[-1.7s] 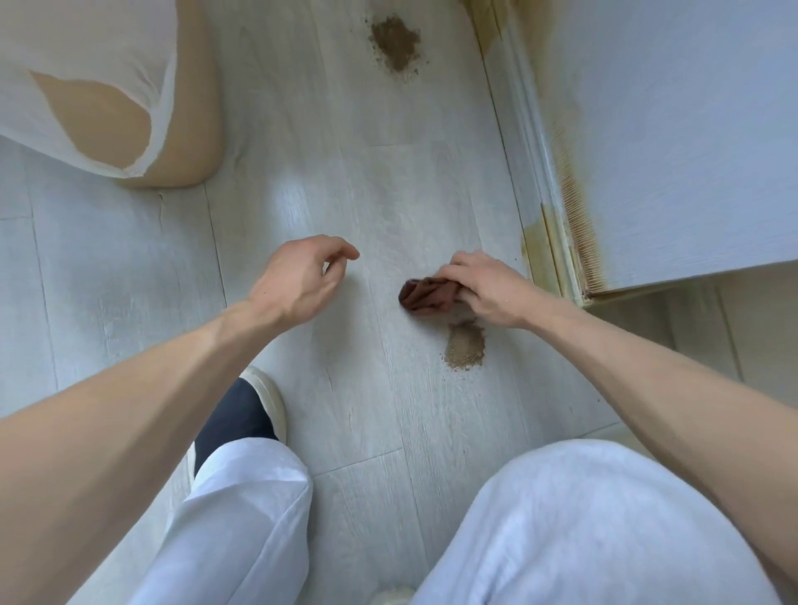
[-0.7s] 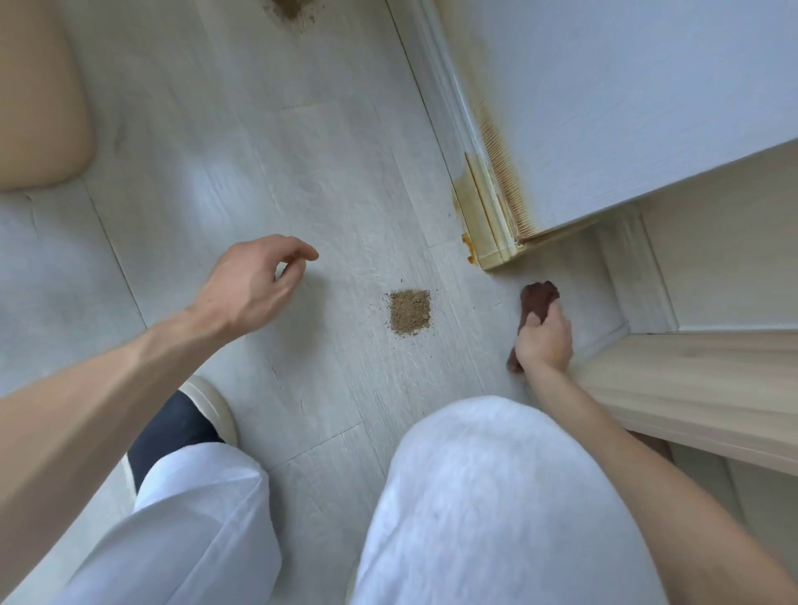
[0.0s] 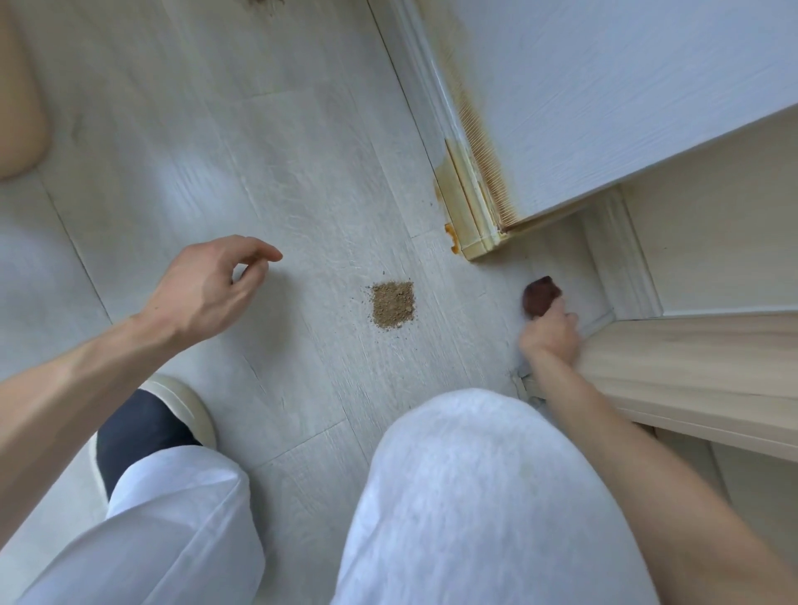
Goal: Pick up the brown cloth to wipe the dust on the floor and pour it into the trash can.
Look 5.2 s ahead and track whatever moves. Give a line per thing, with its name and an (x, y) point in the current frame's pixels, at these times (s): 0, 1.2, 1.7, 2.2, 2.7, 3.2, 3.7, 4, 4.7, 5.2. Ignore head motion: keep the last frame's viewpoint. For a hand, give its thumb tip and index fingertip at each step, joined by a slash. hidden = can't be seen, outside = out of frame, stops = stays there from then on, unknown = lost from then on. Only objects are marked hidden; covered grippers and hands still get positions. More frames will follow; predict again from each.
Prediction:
brown cloth: (540, 298) hidden hidden (412, 335) (377, 378) (375, 378) (290, 315) (356, 304) (352, 247) (383, 256)
left hand: (258, 259)/(277, 256) (258, 249)/(277, 245) (257, 249)/(280, 247) (236, 249)/(261, 245) (230, 251)/(254, 247) (223, 250)/(247, 246) (195, 249)/(221, 245) (201, 246)/(227, 244) (217, 245)/(244, 243) (217, 250)/(242, 248)

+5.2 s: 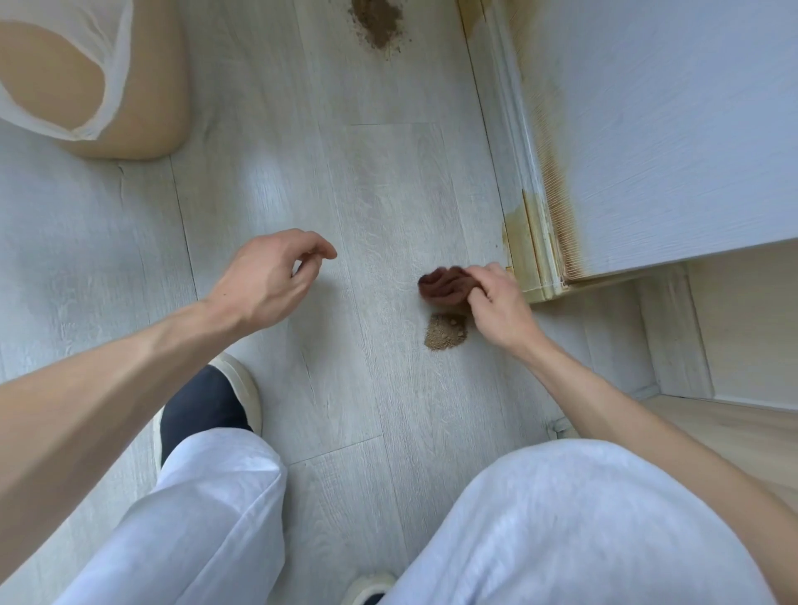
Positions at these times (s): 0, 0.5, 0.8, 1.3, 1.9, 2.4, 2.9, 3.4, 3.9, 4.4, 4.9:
brown cloth: (448, 286) (502, 295) (487, 330) (478, 330) (439, 331) (436, 335) (427, 345) (453, 307) (482, 240) outside outside
beige trash can with white bag liner: (82, 69) (82, 69) (82, 69) (82, 69) (82, 69) (82, 69) (82, 69) (82, 69) outside outside outside
left hand: (312, 253)/(331, 255) (316, 252)/(334, 255) (311, 256)/(329, 260) (317, 252)/(336, 256) (312, 254)/(330, 257) (319, 255)/(335, 258) (308, 255)/(325, 259) (248, 52)/(282, 4) outside (145, 21)/(154, 60) outside
right hand: (475, 285)/(454, 279) (517, 297)/(501, 279) (492, 322)/(482, 317) (481, 318)/(483, 305) (444, 362)/(437, 291) (440, 357)/(421, 315) (436, 350)/(427, 326) (458, 311)/(455, 286) (475, 244)/(482, 212) unknown

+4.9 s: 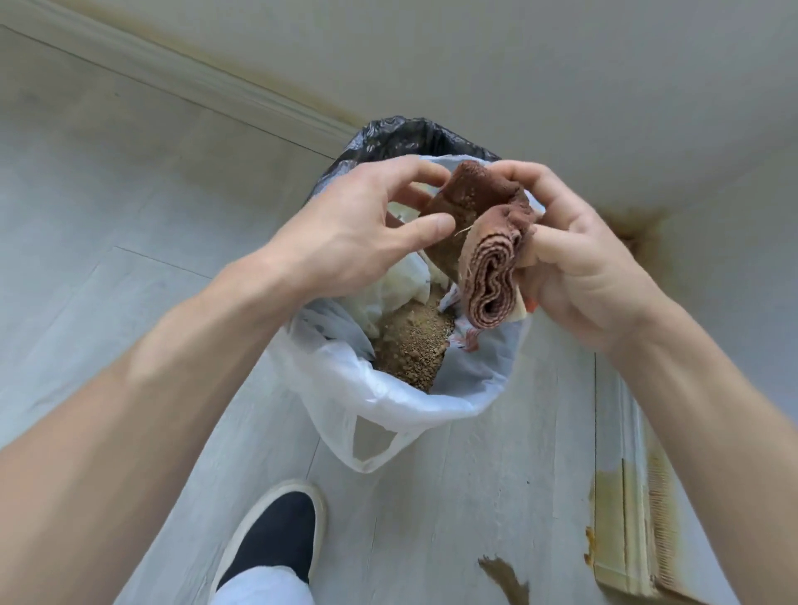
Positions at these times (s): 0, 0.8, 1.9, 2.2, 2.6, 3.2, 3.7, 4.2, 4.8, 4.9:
brown cloth: (481, 240) (492, 245) (495, 260) (503, 282) (502, 277) (497, 212) (495, 256) (515, 249) (504, 248) (500, 253)
left hand: (453, 221)/(463, 182) (439, 171)/(464, 128) (426, 304)/(446, 264) (435, 296)/(455, 261) (415, 258)/(442, 226) (432, 271)/(477, 213) (412, 227)/(447, 191) (417, 249)/(434, 240) (488, 206)/(455, 146) (490, 206)/(459, 155)
right hand: (500, 251)/(480, 182) (509, 214)/(479, 217) (506, 214)/(484, 238) (499, 234)/(494, 262) (506, 231)/(499, 259) (524, 166)/(513, 210) (522, 198)/(502, 218) (554, 197)/(530, 218) (527, 235)/(488, 235) (525, 219)/(490, 236)

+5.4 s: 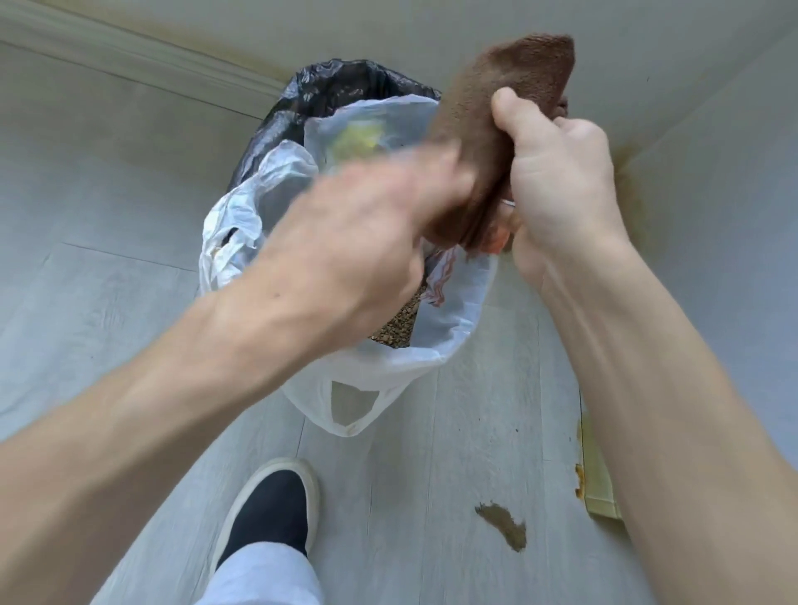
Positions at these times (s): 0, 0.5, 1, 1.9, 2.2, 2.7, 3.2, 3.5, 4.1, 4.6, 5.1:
brown cloth: (491, 140) (501, 157) (479, 173) (635, 380) outside (535, 529) (534, 384) (490, 474) (451, 452) (434, 346) (441, 457)
beige trash can with white bag liner: (352, 237) (352, 237) (352, 237) (352, 237) (352, 237) (352, 237) (352, 237) (352, 237) (352, 237) (326, 276) (288, 245)
left hand: (398, 216)/(474, 199) (399, 230)/(449, 212) (419, 167)/(463, 86) (631, 345)/(658, 279) (497, 450)/(516, 426) (434, 432)/(456, 408) (411, 419)/(434, 395) (407, 416)/(432, 394) (400, 421)/(427, 399) (392, 398)/(414, 338) (305, 373)/(353, 336)
right hand: (488, 104)/(474, 127) (516, 104)/(493, 145) (486, 117)/(470, 162) (650, 357)/(631, 344) (618, 593)/(612, 586) (546, 519)/(540, 514) (546, 389)/(535, 377) (524, 486)/(495, 464) (476, 458)/(444, 446) (445, 339)/(429, 334) (447, 439)/(436, 448)

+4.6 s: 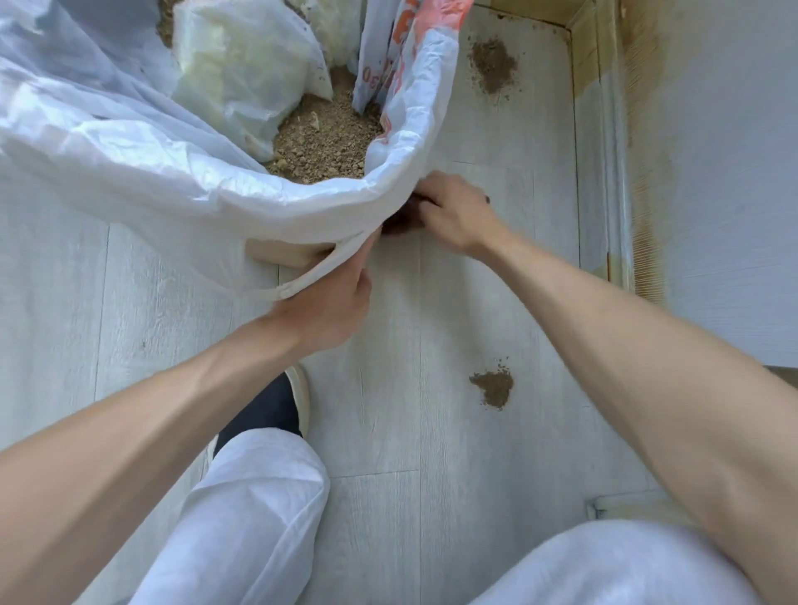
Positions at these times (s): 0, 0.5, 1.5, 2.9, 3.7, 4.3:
brown cloth: (409, 215) (429, 334) (338, 206) (358, 240) (492, 349) (535, 249)
beige trash can with white bag liner: (243, 125) (196, 97) (209, 121) stops
left hand: (362, 276)/(379, 203) (254, 260)/(303, 208) (271, 266)/(315, 231) (278, 271)/(320, 237) (335, 288)/(382, 264) (344, 303)/(392, 281)
right hand: (420, 203)/(403, 203) (433, 314)/(423, 326) (349, 198)/(329, 195) (365, 233)/(344, 232) (514, 355)/(495, 351) (556, 252)/(540, 246)

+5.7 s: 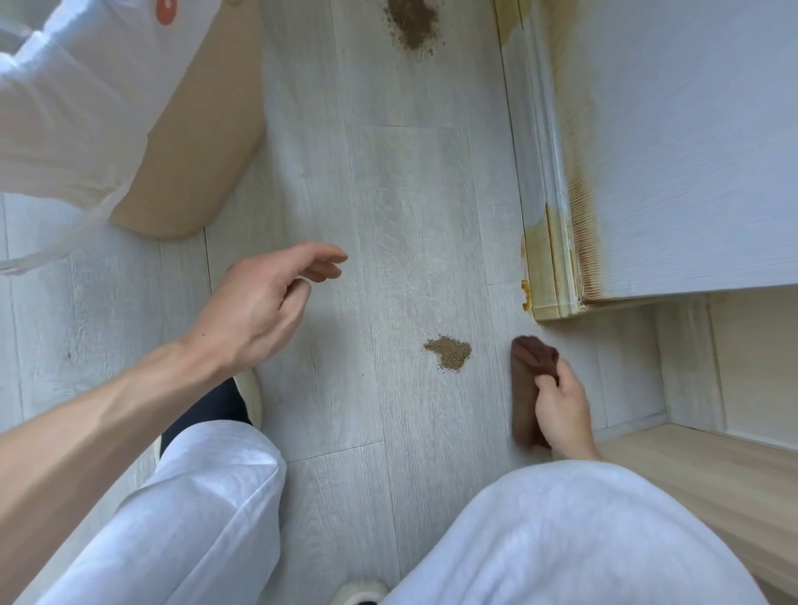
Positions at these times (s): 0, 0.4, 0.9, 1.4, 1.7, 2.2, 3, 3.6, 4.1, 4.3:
brown cloth: (530, 389) (460, 355) (473, 356) (447, 342) (444, 342) (434, 349) (444, 354) outside outside outside
left hand: (289, 284)/(339, 255) (286, 291)/(336, 262) (278, 290)/(325, 257) (274, 286)/(320, 253) (279, 286)/(324, 256) (292, 278)/(339, 250) (281, 279)/(329, 249) outside outside outside
right hand: (541, 377)/(530, 356) (476, 342)/(469, 341) (482, 333)/(493, 320) (439, 373)/(439, 308) (434, 373)/(429, 313) (441, 379)/(431, 345) (447, 366)/(446, 343) outside outside outside

